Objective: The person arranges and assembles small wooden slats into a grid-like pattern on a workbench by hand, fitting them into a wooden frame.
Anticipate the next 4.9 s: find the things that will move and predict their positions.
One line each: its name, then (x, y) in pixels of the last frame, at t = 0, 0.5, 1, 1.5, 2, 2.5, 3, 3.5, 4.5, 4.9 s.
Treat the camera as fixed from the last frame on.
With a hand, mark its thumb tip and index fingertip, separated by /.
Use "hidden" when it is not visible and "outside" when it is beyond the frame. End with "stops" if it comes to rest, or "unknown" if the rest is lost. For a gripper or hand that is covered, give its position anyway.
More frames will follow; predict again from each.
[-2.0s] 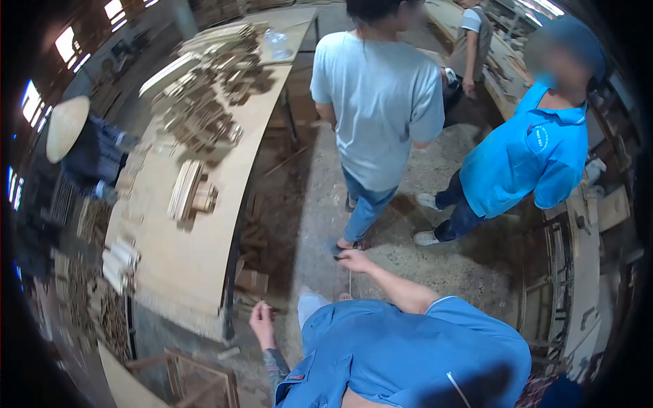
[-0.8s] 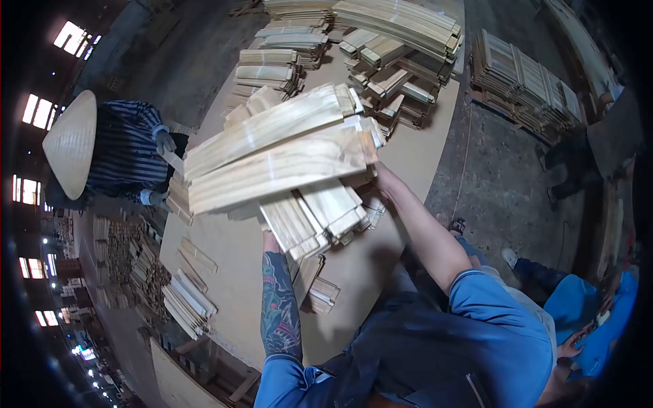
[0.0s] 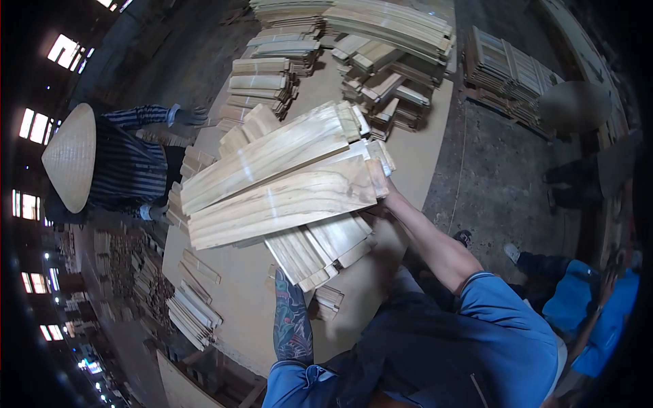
criss-cross stack of wooden slats: (291, 189) (318, 226) (419, 297) (486, 352) (499, 397) outside (552, 396) (561, 386) stops
left hand: (303, 219)/(302, 210) (423, 249)/(426, 235) (468, 312)/(476, 298) (491, 346)/(500, 335) (500, 371)/(508, 362) (533, 383)/(539, 378) (562, 377)/(563, 373) (568, 367)/(569, 366) (570, 370)/(570, 369) unknown
right hand: (357, 170)/(349, 166) (405, 236)/(399, 229) (478, 329)/(474, 326) (488, 374)/(492, 366) outside outside/(511, 407) (531, 405)/(531, 402) (557, 391)/(556, 390) stops

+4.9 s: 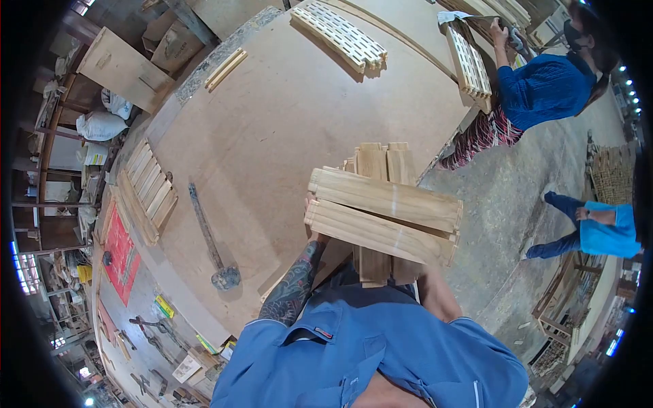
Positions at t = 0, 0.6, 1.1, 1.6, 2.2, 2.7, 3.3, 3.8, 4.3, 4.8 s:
criss-cross stack of wooden slats: (384, 216) (394, 215) (401, 207) (339, 148) (275, 101) (256, 100) (262, 101) stops
rubber mallet: (210, 243) (210, 243) (210, 243) (210, 243) (210, 243) (221, 215) (201, 148) (189, 128) (189, 137) (189, 137)
right hand: (416, 236)/(418, 223) (453, 211)/(455, 199) (394, 246)/(377, 180) (320, 146)/(267, 105) (256, 80)/(215, 60) (255, 77)/(211, 60) (251, 79)/(212, 60) (253, 82)/(213, 62) (215, 131)/(169, 100) (233, 246)/(232, 203)

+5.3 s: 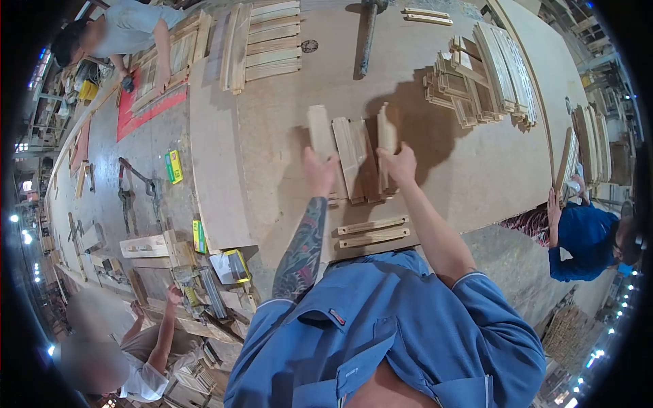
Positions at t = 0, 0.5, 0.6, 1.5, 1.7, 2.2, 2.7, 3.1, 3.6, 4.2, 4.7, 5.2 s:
long slotted wooden rail: hidden hidden hidden hidden hidden (519, 81) (493, 147) (325, 196) (227, 146) (376, 231) stops
long slotted wooden rail: hidden hidden hidden hidden hidden (516, 81) (494, 148) (332, 189) (252, 149) stops
left hand: (335, 154)/(320, 150) (318, 160)/(298, 156) (321, 157)/(307, 155) (343, 198)/(317, 160) (355, 210)/(329, 189) (466, 192)/(460, 177) (486, 178)/(473, 162) (349, 260)/(324, 252) (231, 188)/(220, 184) (367, 243)/(366, 232) (308, 154)/(286, 152) (372, 113)/(357, 94)
right hand: (379, 151)/(393, 148) (398, 147)/(418, 144) (392, 146)/(410, 144) (400, 181)/(411, 147) (491, 166)/(494, 161) (515, 112)/(520, 115) (484, 219)/(483, 220) (468, 227)/(467, 226) (403, 248)/(405, 236) (408, 236)/(402, 220) (415, 145)/(418, 137) (420, 156)/(421, 144)

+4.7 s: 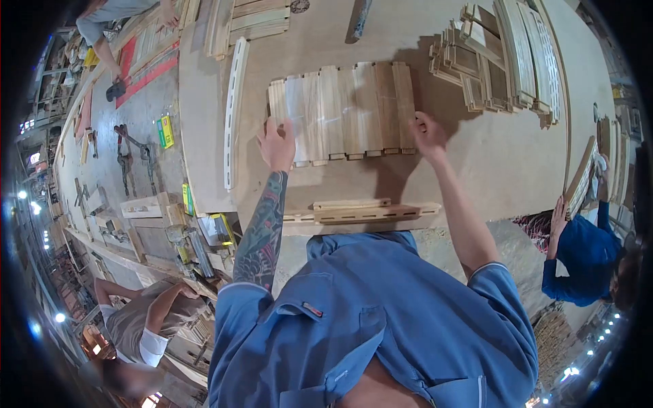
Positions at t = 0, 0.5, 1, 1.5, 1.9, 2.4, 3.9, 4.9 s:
short wooden slat: (333, 113) (333, 113) (333, 113) (333, 113) (333, 113) (333, 113) (333, 113) (311, 238)
short wooden slat: (351, 113) (352, 113) (337, 178) (278, 229) (297, 251) (281, 242) hidden hidden
left hand: (288, 124)/(267, 120) (363, 82)/(347, 60) (340, 181)/(344, 166) (259, 251)/(259, 239) (277, 273)/(273, 268) (282, 270)/(272, 258) (293, 234)/(272, 215) (275, 243)/(270, 221)
right hand: (410, 123)/(417, 113) (414, 135)/(418, 121) (338, 201)/(334, 182) (285, 234)/(279, 224) (297, 238)/(285, 231) (328, 201)/(320, 187) (309, 208)/(294, 189) (322, 233)/(310, 224)

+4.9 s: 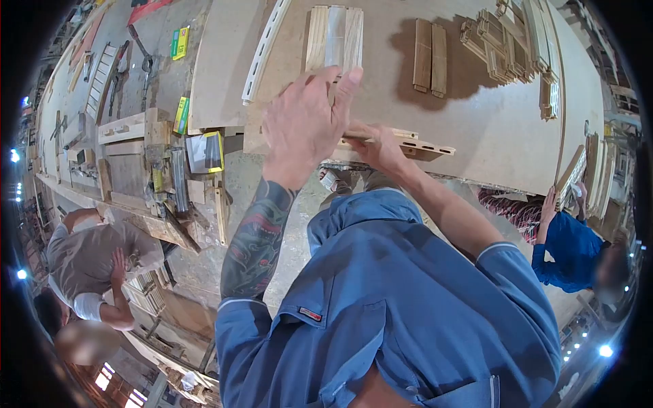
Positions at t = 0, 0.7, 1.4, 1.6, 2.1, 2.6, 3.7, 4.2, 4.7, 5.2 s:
short wooden slat: (317, 41) (317, 41) (317, 41) (317, 41) (342, 37) (419, 100) hidden hidden hidden hidden
short wooden slat: (353, 41) (353, 41) (424, 39) (422, 69) (416, 74) (416, 74) (412, 58) stops
short wooden slat: (439, 60) (439, 60) (439, 60) (439, 60) (439, 60) (439, 60) (439, 60) (445, 60) (462, 86) (414, 140)
left hand: (355, 77)/(335, 75) (395, 99)/(357, 73) (391, 94)/(361, 78) (396, 112)/(351, 83) (391, 105)/(353, 83) (388, 101)/(350, 83) (444, 115)/(408, 91) (444, 110)/(401, 92) (440, 108)/(403, 87) (437, 103)/(409, 91)
right hand: (353, 144)/(343, 130) (347, 66)/(353, 37) (407, 58)/(410, 58) (402, 84)/(405, 78) (340, 64)/(353, 50) (388, 114)/(386, 112) (389, 90)/(405, 89) (411, 70)/(430, 71) (443, 103)/(436, 97) (399, 146)/(400, 136)

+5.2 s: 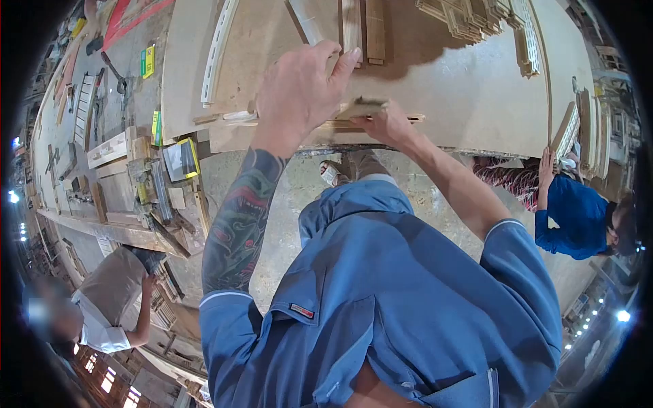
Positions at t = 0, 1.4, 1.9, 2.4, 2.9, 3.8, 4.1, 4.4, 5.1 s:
long slotted wooden rail: (342, 122) (342, 122) (342, 122) (342, 122) (342, 122) (342, 122) (327, 114) (310, 104) (273, 85)
short wooden slat: (306, 20) (398, 107) (394, 110) (394, 110) (394, 110) (394, 110) (394, 110) (394, 110) (317, 128)
short wooden slat: (351, 24) (351, 24) (355, 16) (444, 73) (422, 110) (420, 110) (420, 110) (420, 110) (344, 124)
short wooden slat: (220, 117) (220, 117) (220, 117) (220, 117) (220, 117) (220, 117) (220, 117) (220, 117) (209, 164)
short wooden slat: (375, 29) (375, 29) (375, 29) (375, 29) (375, 29) (463, 84) (460, 104) (446, 114) (354, 104)
short wooden slat: (362, 108) (359, 108) (359, 108) (359, 108) (359, 108) (359, 108) (359, 108) (359, 108) (294, 137)
left hand: (359, 57)/(335, 55) (364, 66)/(330, 54) (363, 64)/(332, 49) (370, 63)/(334, 48) (363, 60)/(327, 47) (366, 61)/(330, 47) (364, 62)/(335, 46) (356, 62)/(337, 48) (275, 170)/(287, 161)
right hand: (354, 120)/(355, 109) (382, 120)/(376, 110) (348, 48)/(354, 29) (420, 90)/(415, 84) (398, 121)/(395, 112) (430, 91)/(429, 84) (427, 116)/(427, 109) (422, 120)/(422, 111) (331, 37)/(311, 32)

